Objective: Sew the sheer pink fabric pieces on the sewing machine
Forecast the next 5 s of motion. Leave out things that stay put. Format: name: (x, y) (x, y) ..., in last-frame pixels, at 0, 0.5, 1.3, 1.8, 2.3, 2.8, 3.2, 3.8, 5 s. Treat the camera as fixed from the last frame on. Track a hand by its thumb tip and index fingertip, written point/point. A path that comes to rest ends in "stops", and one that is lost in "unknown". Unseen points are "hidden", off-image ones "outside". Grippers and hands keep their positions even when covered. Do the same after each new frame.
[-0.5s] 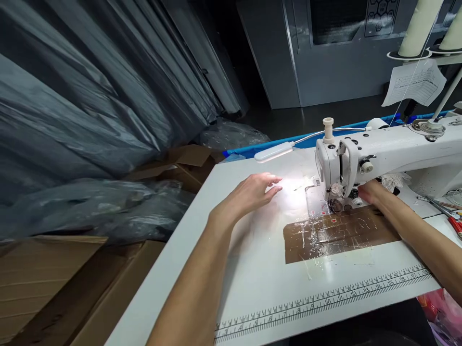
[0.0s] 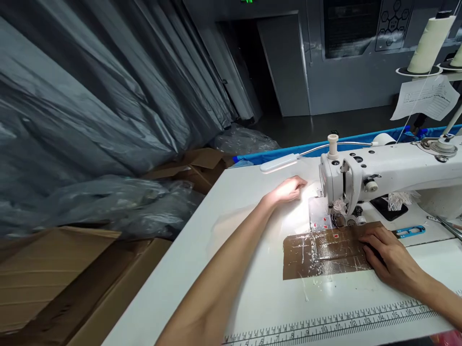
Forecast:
sheer pink fabric piece: (306, 188) (306, 173) hidden hidden hidden hidden hidden hidden hidden
sheer pink fabric piece: hidden hidden (235, 237) (237, 236) (238, 238) (254, 243) (347, 271) (362, 290) (331, 244)
left hand: (296, 186)/(303, 191) (301, 174)/(304, 167) (225, 226)/(226, 226) (224, 225)/(226, 222) (222, 225)/(228, 222) (260, 244)/(274, 239) (357, 321)/(361, 310) (342, 282)/(339, 290) (306, 222)/(303, 231)
right hand: (367, 245)/(358, 242) (368, 241)/(358, 241) (371, 246)/(361, 241) (369, 250)/(360, 243) (368, 254)/(360, 243) (370, 255)/(361, 242) (351, 255)/(345, 270) (368, 294)/(361, 290) (342, 225)/(351, 230)

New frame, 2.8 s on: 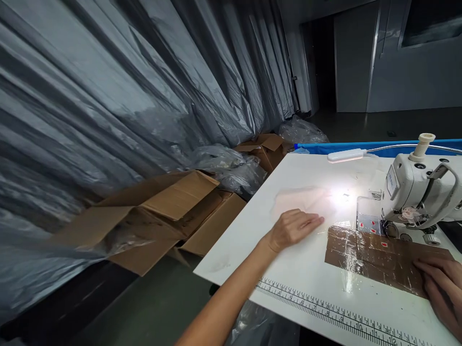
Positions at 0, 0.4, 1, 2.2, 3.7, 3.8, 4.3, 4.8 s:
sheer pink fabric piece: (307, 219) (396, 284) (416, 313) (383, 249) (401, 258) (393, 256) (370, 249) (368, 247)
left hand: (312, 223)/(323, 223) (406, 340)/(412, 332) (391, 292)/(385, 298) (363, 218)/(353, 226) (384, 270)/(389, 258) (376, 257)/(382, 252) (364, 247)/(363, 230) (362, 236)/(356, 220)
right hand: (425, 282)/(414, 263) (405, 270)/(390, 283) (427, 321)/(411, 312) (402, 235)/(407, 245) (420, 264)/(417, 258) (414, 263)/(412, 257) (388, 252)/(376, 244) (398, 246)/(381, 233)

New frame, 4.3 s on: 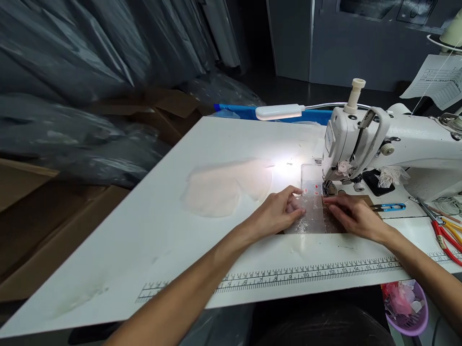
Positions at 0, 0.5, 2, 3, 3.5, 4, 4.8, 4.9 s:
sheer pink fabric piece: (313, 211) (311, 210) (312, 209) (317, 207) (317, 208) (317, 208) (320, 206) (321, 205)
left hand: (307, 211)/(306, 196) (305, 201)/(299, 189) (308, 190)/(305, 187) (320, 202)/(322, 190) (320, 202)/(324, 191) (321, 202)/(323, 189) (321, 216)/(324, 210) (320, 215)/(324, 208)
right hand: (327, 210)/(318, 205) (335, 202)/(323, 195) (334, 219)/(322, 216) (335, 213)/(323, 206) stops

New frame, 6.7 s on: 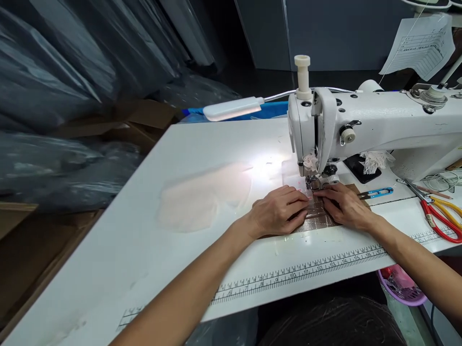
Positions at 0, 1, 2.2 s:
sheer pink fabric piece: (303, 190) (296, 181) (292, 173)
left hand: (308, 209)/(311, 209) (303, 211)/(308, 205) (303, 202)/(306, 191)
right hand: (324, 198)/(311, 194) (317, 202)/(306, 194) (326, 177)/(328, 189)

